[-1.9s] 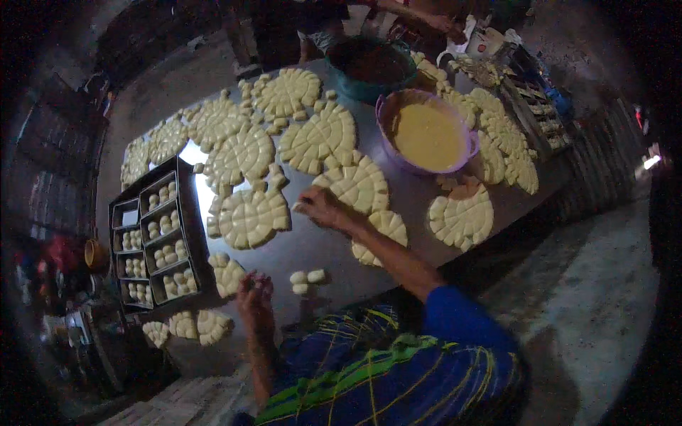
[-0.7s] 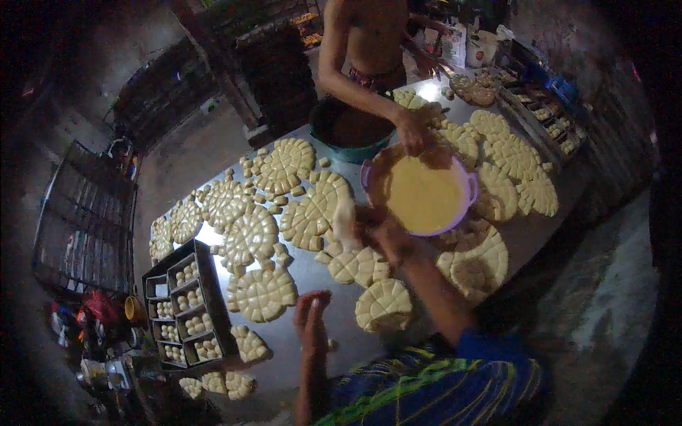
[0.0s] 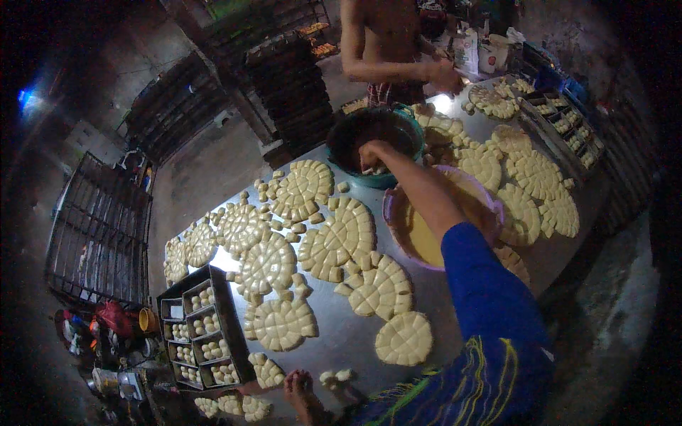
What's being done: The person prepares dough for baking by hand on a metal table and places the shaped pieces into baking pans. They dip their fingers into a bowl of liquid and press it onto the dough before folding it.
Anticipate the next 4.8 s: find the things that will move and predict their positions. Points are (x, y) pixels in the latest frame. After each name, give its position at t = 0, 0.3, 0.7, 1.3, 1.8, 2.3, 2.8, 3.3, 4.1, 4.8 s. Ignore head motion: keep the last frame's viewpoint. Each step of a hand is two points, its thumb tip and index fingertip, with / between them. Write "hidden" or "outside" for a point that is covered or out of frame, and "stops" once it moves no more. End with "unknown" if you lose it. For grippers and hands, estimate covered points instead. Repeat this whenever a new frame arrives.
dough piece with dark filling: (375, 168) (371, 172) (360, 170) (337, 342) (326, 366) (325, 380) (334, 381) (333, 383) (321, 376) (328, 378)
left hand: (295, 378)/(294, 373) (294, 377)/(292, 372) (293, 377)/(292, 372) (333, 348)/(347, 338) (313, 362)/(324, 353) (325, 372)/(322, 367) (337, 375)/(334, 370) (326, 367)/(335, 362) (329, 374)/(332, 360) (329, 365)/(337, 358)
right hand: (370, 165)/(366, 169) (362, 173)/(360, 179) (359, 170)/(350, 169) (351, 349)/(335, 306) (350, 366)/(341, 348) (355, 376)/(338, 370) (353, 374)/(343, 365) (353, 369)/(346, 366) (334, 366)/(334, 356) (343, 372)/(331, 366)

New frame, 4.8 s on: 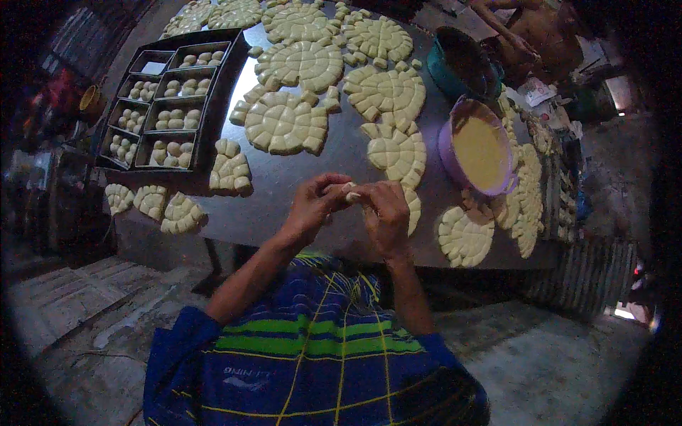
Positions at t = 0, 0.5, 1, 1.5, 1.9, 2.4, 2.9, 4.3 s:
dough piece with dark filling: (351, 193) (355, 191) (343, 194) (319, 233) (317, 224) stops
dough piece with yellow filling: (369, 130) (369, 130) (369, 130) (369, 130) (369, 130) (374, 129) (362, 124) (472, 177)
left hand: (344, 184)/(349, 183) (353, 192)/(352, 192) (344, 193)/(333, 165) (291, 191)/(289, 172) (275, 205)/(277, 196) (284, 199)/(285, 193) (291, 199)/(290, 190) (341, 202)/(337, 202)
right hand: (360, 199)/(357, 183) (359, 191)/(359, 183) (346, 192)/(349, 180) (325, 234)/(322, 226) (320, 237)/(318, 223) (377, 152)/(377, 143) (357, 133)/(362, 128) (472, 185)/(469, 182)

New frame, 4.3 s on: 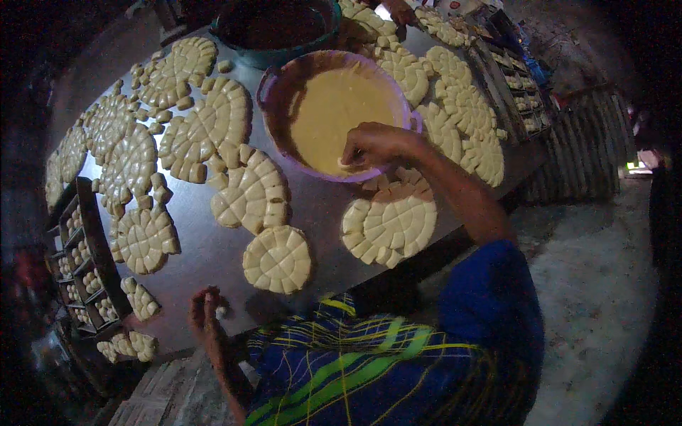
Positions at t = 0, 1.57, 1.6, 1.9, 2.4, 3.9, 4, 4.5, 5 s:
dough piece with yellow filling: (347, 163) (192, 298) (189, 302) (175, 341) (152, 335) (206, 322) (203, 323) (228, 298) (231, 298)
left hand: (211, 296)/(213, 291) (216, 290)/(210, 276) (213, 296)/(205, 281) (196, 327)/(198, 313) (169, 314)/(177, 300) (213, 316)/(201, 294) (215, 322)/(195, 284) (152, 314)/(141, 283) (174, 312)/(168, 289)
right hand: (361, 166)/(357, 163) (246, 293)/(226, 289) (243, 297)/(223, 292) (215, 312)/(194, 304) (180, 331)/(162, 323) (228, 303)/(229, 299) (225, 302)/(223, 297) (247, 299)/(233, 291) (259, 242)/(252, 230)

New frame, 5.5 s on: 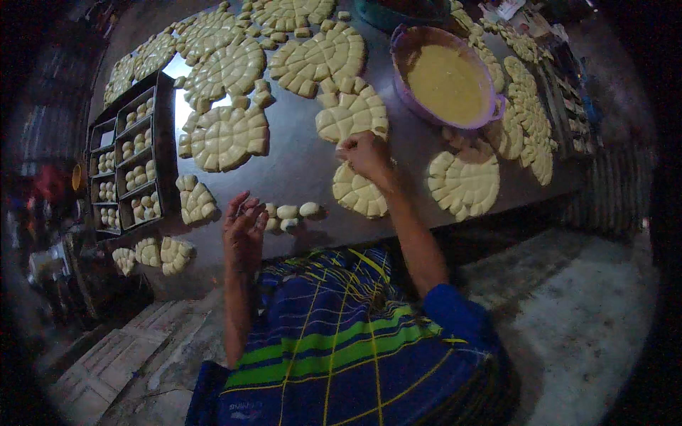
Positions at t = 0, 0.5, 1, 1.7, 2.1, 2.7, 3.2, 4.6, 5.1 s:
dough piece with dark filling: (343, 153) (316, 197) (354, 103) (395, 15) (390, 22) (381, 1) (338, 119) (294, 193) (281, 187)
left hand: (247, 213)/(244, 193) (286, 163)/(304, 152) (371, 166)/(366, 145) (320, 156)/(324, 155) (260, 191)/(264, 189) (274, 177)/(279, 175) (313, 136)/(335, 134) (280, 186)/(296, 183) (277, 190)/(284, 177)
right hand: (340, 156)/(343, 151) (314, 209)/(309, 186) (352, 184)/(347, 168) (407, 21)/(400, 10) (388, 20)/(376, 20) (384, 1)/outside (345, 128)/(334, 94) (319, 192)/(312, 180) (286, 201)/(290, 183)

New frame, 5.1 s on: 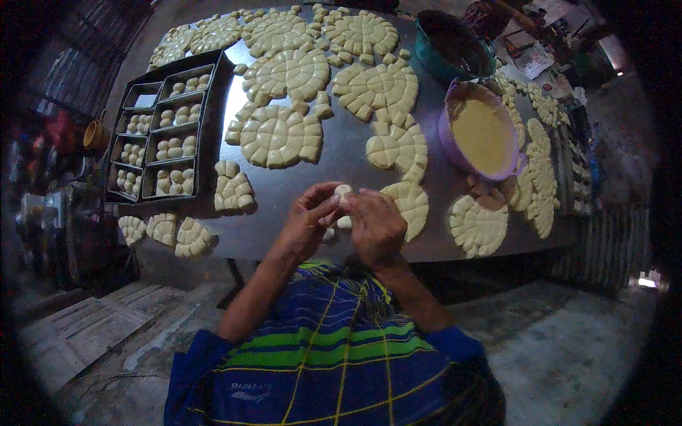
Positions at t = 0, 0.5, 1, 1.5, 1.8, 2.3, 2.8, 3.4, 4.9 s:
dough piece with dark filling: (343, 195) (342, 198) (352, 210) (344, 212) (354, 229) (344, 234) (335, 235) hidden hidden
left hand: (336, 197)/(341, 187) (335, 194)/(340, 189) (351, 211)/(353, 207) (349, 214)/(343, 184) (319, 199)/(312, 168) (310, 240)/(311, 207) (316, 232)/(325, 215) (325, 228)/(327, 217) (150, 98)/(153, 93)
right hand: (345, 209)/(354, 193) (348, 214)/(350, 197) (360, 209)/(360, 199) (358, 212)/(356, 196) (358, 234)/(356, 223) (337, 250)/(345, 223) (331, 242)/(329, 216) (342, 238)/(339, 219) (159, 99)/(160, 88)

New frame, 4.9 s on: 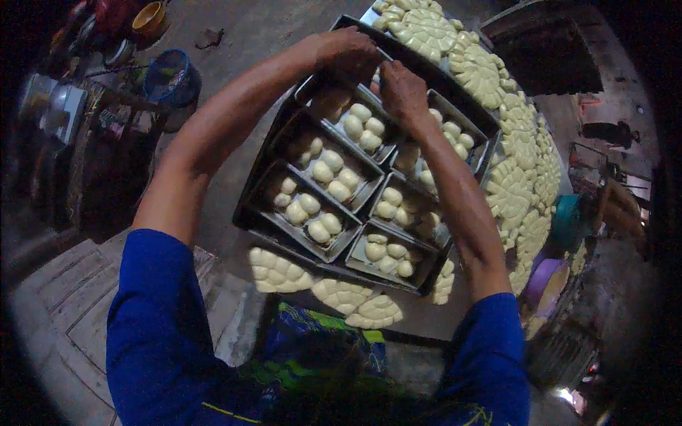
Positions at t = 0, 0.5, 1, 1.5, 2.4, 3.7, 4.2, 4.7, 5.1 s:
round filled dough bun: (375, 251) (375, 251) (375, 251) (375, 251) (373, 248) (373, 296) (378, 293) (376, 239) (380, 237)
split filled dough bun: (377, 239) (377, 239) (377, 239) (377, 239) (376, 237) (369, 276) (427, 257) (453, 287) (437, 303)
left hand: (362, 69)/(369, 65) (357, 67)/(377, 61) (369, 83)/(392, 70) (373, 81)/(378, 65) (363, 279)/(362, 277) (366, 304)/(370, 290) (368, 299)/(375, 279) (374, 241)/(365, 231) (376, 237)/(364, 224)
right hand: (375, 83)/(386, 70) (384, 98)/(395, 69) (386, 98)/(393, 79) (415, 204)/(412, 193) (370, 254)/(382, 242) (380, 274)/(373, 261) (440, 260)/(429, 240) (454, 287)/(450, 272) (436, 309)/(434, 284)

